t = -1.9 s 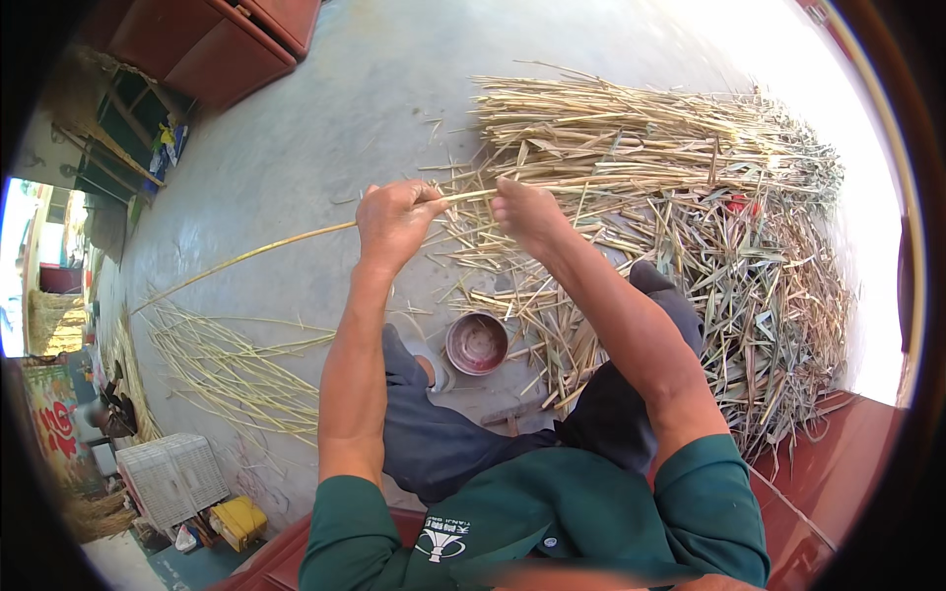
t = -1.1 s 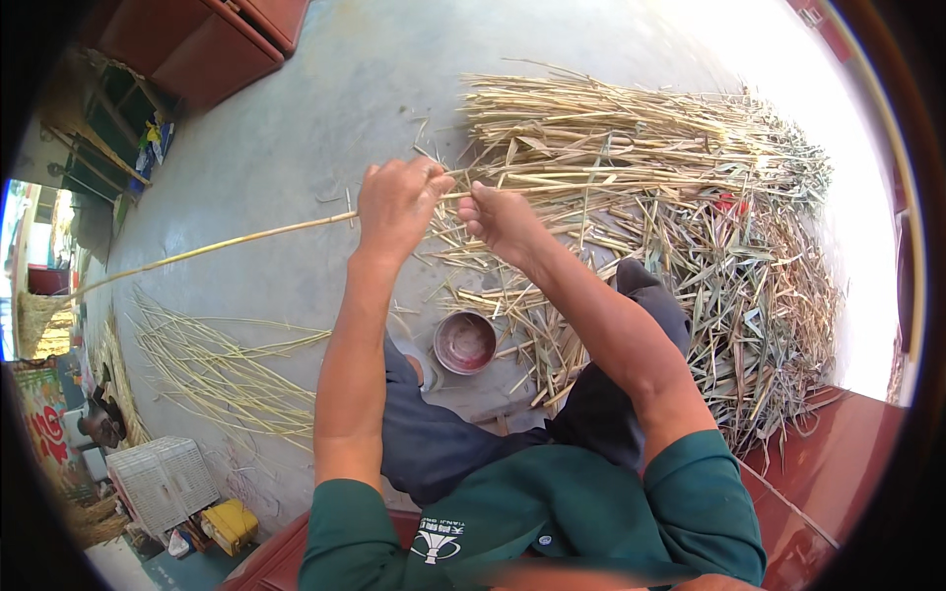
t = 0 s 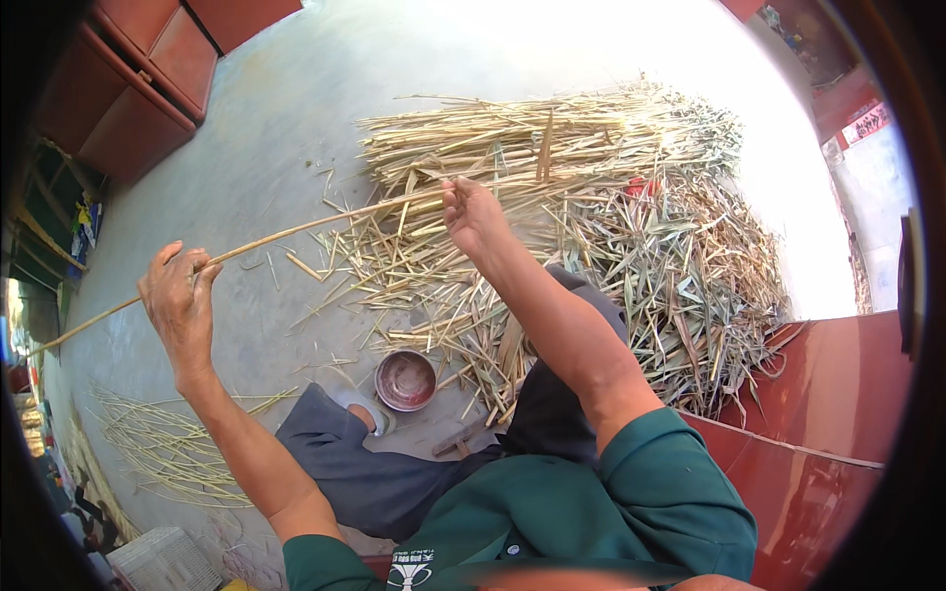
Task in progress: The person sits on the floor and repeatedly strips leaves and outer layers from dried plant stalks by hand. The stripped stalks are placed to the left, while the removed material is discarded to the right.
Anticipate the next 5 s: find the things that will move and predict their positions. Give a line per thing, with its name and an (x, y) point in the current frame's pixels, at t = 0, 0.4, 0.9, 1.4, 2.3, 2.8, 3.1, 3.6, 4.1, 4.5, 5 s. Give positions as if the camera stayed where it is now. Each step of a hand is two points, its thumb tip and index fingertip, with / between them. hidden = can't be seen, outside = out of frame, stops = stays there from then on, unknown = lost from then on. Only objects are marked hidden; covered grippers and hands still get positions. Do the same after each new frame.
thin leafy reed stalk: (347, 214) (348, 223) (349, 215) (341, 222) (399, 208) (387, 207) (376, 207) (402, 205) (401, 199) (402, 209) (421, 213)
left hand: (213, 268)/(203, 264) (182, 322)/(174, 319) (280, 276)/(272, 280) (324, 258)/(312, 262) (392, 220)/(382, 212) (337, 228)/(316, 207) (368, 228)/(361, 220) (306, 210)/(302, 209) (366, 230)/(363, 228) (364, 242)/(361, 237) (389, 251)/(384, 245)
right hand: (458, 178)/(451, 180) (437, 180)/(424, 182) (554, 113)/(541, 138) (593, 112)/(576, 110) (429, 182)/(424, 182) (457, 164)/(453, 168) (460, 159)/(457, 164) (472, 156)/(470, 166) (474, 155)/(467, 154) (473, 169)/(468, 165) (482, 181)/(477, 174)

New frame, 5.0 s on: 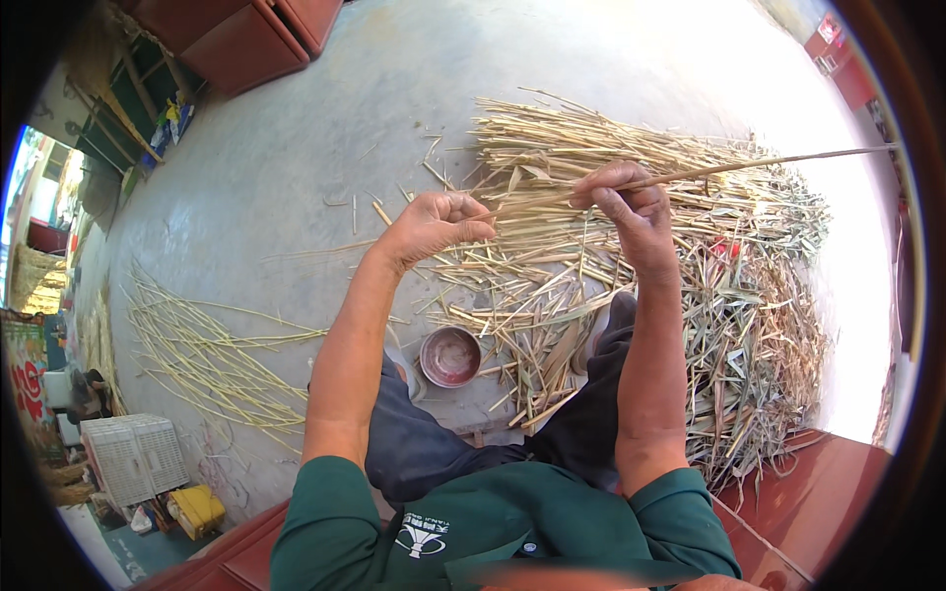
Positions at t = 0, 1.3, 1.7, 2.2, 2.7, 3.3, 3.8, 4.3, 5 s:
thin leafy reed stalk: (532, 202) (518, 192) (503, 199) (501, 184) (508, 186) (512, 191) (502, 191) (508, 194) (497, 194)
left hand: (490, 228)/(484, 222) (504, 205)/(501, 200) (430, 166)/(409, 158) (415, 200)/(409, 195) (485, 196)/(482, 188) (516, 194)/(510, 187) (451, 165)/(448, 163) (493, 200)/(483, 196) (493, 201)/(490, 199)
right hand: (599, 191)/(597, 183) (546, 181)/(539, 181) (554, 185)/(548, 182) (598, 163)/(591, 163) (566, 181)/(558, 178) (558, 190)/(550, 189) (587, 181)/(579, 179) (564, 181)/(557, 175) (559, 181)/(551, 183)

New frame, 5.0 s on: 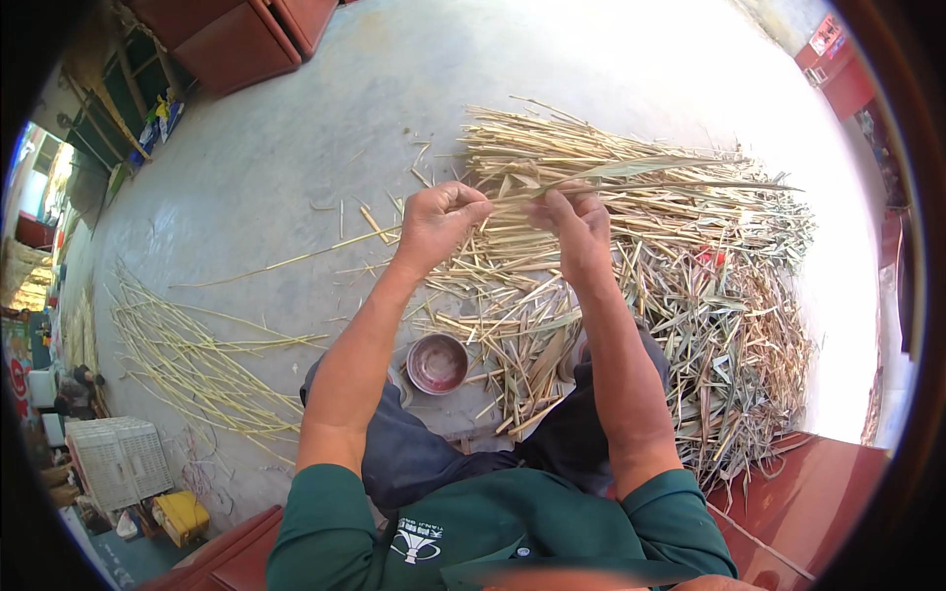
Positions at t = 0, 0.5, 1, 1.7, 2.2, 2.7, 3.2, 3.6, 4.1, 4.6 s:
thin leafy reed stalk: (491, 202) (470, 213) (469, 199) (474, 194) (498, 209) (465, 204) (452, 200) (478, 214) (457, 217) (454, 213)
left hand: (487, 209)/(483, 207) (398, 162)/(387, 159) (462, 193)/(458, 191) (441, 200)/(436, 199) (504, 214)/(497, 210) (425, 163)/(399, 143) (446, 208)/(440, 205) (511, 211)/(503, 208) (458, 188)/(447, 173) (475, 211)/(470, 207)
right hand: (553, 190)/(544, 192) (568, 193)/(560, 197) (568, 187)/(559, 195) (572, 189)/(569, 184) (556, 195)/(548, 196) (561, 192)/(552, 194) (589, 178)/(581, 183) (548, 191)/(533, 200) (549, 192)/(537, 204) (553, 195)/(549, 193)

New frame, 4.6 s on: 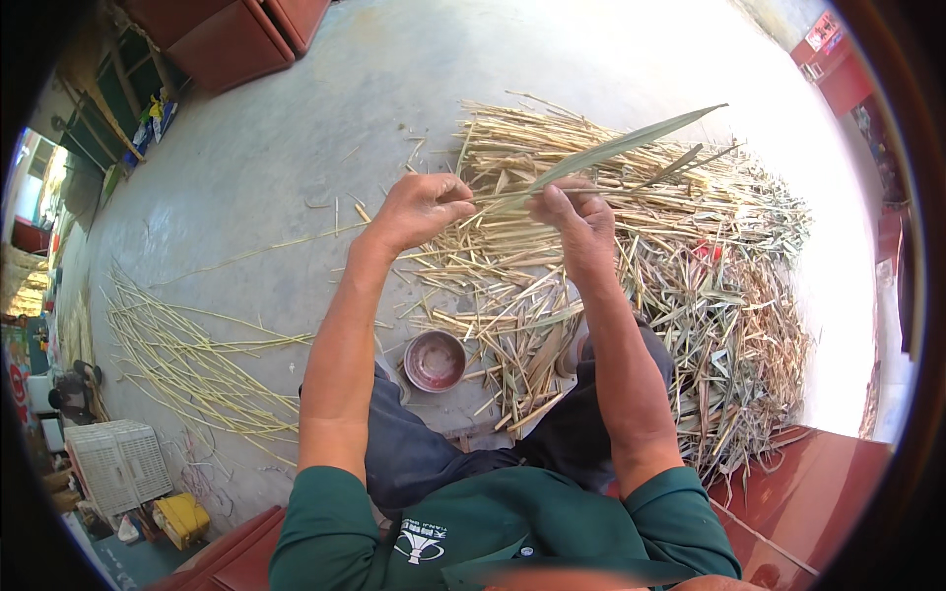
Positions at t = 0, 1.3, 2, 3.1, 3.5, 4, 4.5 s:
thin leafy reed stalk: (451, 208) (443, 201) (447, 224) (431, 204) (443, 203) (433, 216) (428, 214)
left hand: (472, 206)/(467, 202) (434, 167)/(432, 172) (503, 226)/(492, 218) (473, 209)/(469, 198) (460, 183)/(456, 183) (488, 212)/(481, 198) (472, 201)/(458, 191)
right hand: (551, 190)/(547, 187) (586, 179)/(582, 177) (553, 190)/(547, 187) (569, 183)/(566, 181) (536, 195)/(533, 196) (547, 191)/(546, 189) (544, 191)/(539, 191)

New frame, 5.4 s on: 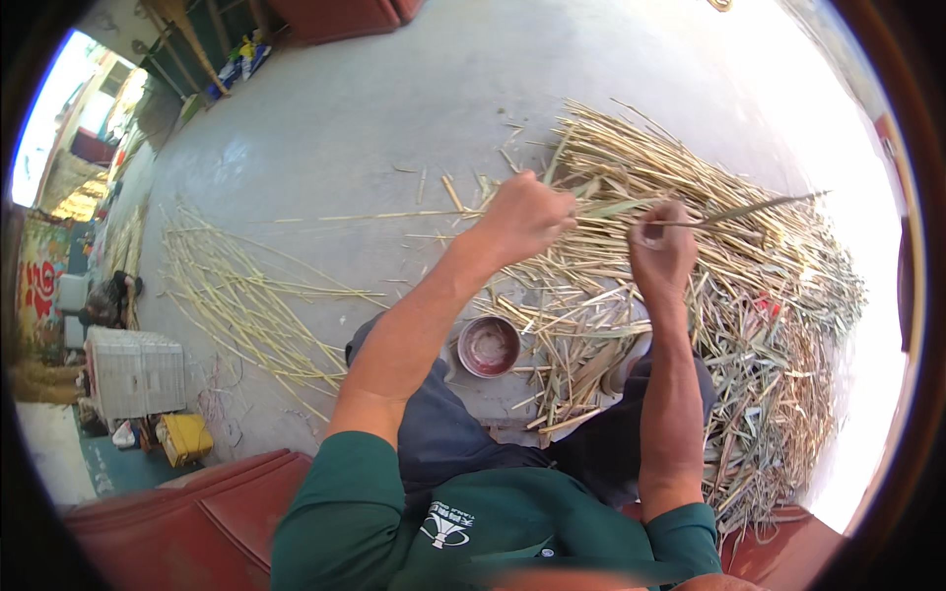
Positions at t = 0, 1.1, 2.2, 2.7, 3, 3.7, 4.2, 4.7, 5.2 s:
thin leafy reed stalk: (495, 213) (297, 292) hidden hidden hidden hidden hidden hidden hidden
thick curved reed stalk: hidden hidden hidden hidden (664, 276) (719, 182) (700, 228) (681, 203) (684, 213)
left hand: (567, 225)/(559, 219) (322, 384)/(321, 370) (494, 325)/(499, 300) (491, 327)/(494, 301) (494, 323)/(498, 297) (527, 280)/(534, 252) (535, 186)/(535, 155) (439, 177)/(432, 174) (594, 225)/(590, 202)
right hand: (644, 221)/(654, 219) (767, 299)/(764, 296) (652, 254)/(657, 255) (667, 256)/(674, 256) (669, 273)/(671, 278) (745, 189)/(737, 195) (729, 216)/(723, 228) (763, 215)/(755, 218) (648, 204)/(645, 203)

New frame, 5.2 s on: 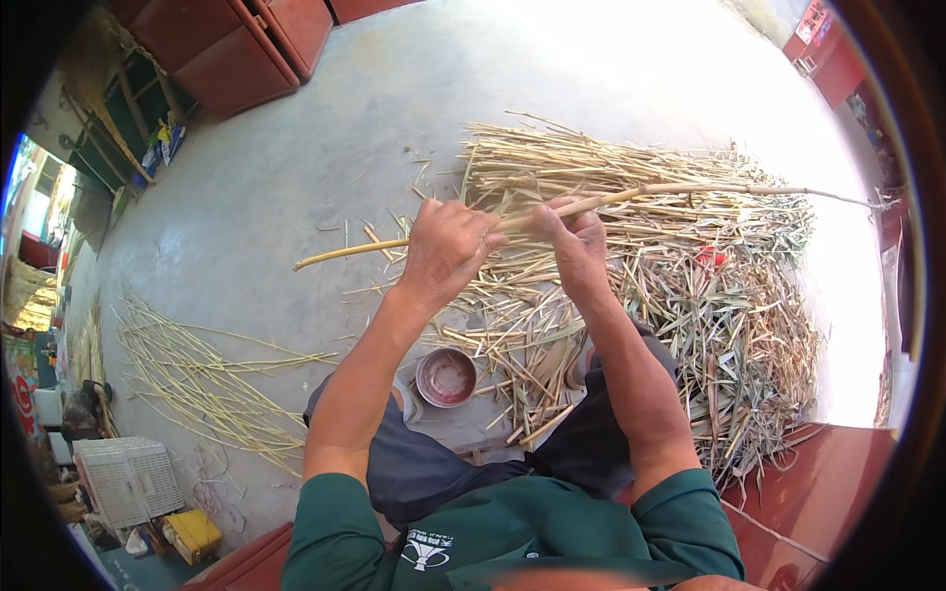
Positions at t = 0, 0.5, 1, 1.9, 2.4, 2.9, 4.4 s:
thick curved reed stalk: (584, 204) (554, 202) (541, 205) (543, 207) (540, 222) (519, 215) (530, 210)
left hand: (499, 241)/(490, 221) (469, 217)/(458, 212) (470, 233)/(457, 226) (481, 246)/(474, 241) (431, 200)/(427, 204) (500, 231)/(485, 213) (447, 214)/(434, 208)
right hand: (546, 207)/(545, 205) (589, 187)/(582, 189) (569, 189)/(564, 190) (584, 194)/(579, 189) (593, 206)/(586, 201) (583, 198)/(574, 193) (594, 188)/(585, 188)

